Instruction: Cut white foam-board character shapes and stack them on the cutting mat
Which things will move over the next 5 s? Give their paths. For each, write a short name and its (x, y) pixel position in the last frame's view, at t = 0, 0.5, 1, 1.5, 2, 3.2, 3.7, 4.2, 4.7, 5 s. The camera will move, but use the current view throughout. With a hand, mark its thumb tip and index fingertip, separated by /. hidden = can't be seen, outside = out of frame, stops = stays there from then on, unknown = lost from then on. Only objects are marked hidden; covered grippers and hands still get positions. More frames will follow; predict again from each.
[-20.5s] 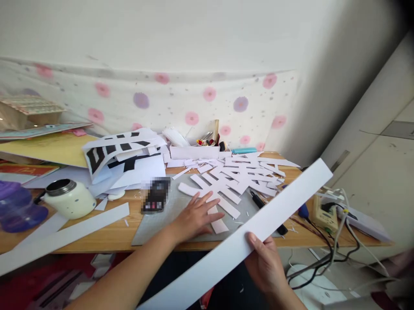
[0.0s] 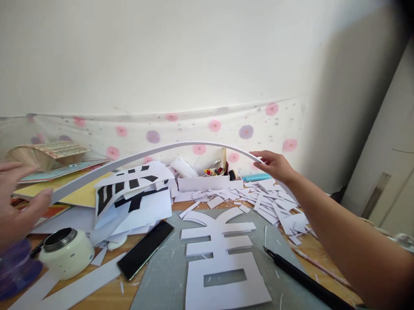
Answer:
long white foam-board strip: (171, 146) (191, 161) (186, 150) (181, 173) (176, 178) stops
white foam-board character cutout: (219, 247) (219, 247) (219, 247) (219, 247) (222, 250) (225, 276) (237, 201) (234, 215) (233, 211) (228, 212)
right hand: (255, 162)/(250, 155) (257, 150)/(251, 149) (267, 150)/(264, 149) (245, 188)/(241, 181) outside/(226, 299) outside (218, 289)/(213, 257) (220, 293)/(219, 245) outside/(232, 262) outside/(233, 263)

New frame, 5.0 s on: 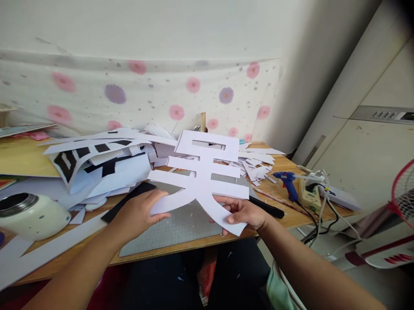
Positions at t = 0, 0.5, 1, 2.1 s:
white foam-board character cutout: (205, 168) (195, 169) (196, 174) (192, 177)
left hand: (169, 211)/(169, 196) (167, 215)/(165, 203) (174, 225)/(172, 208) (178, 219)/(176, 203)
right hand: (230, 224)/(209, 200) (227, 218)/(221, 203) (223, 219)/(218, 203) (218, 224)/(209, 202)

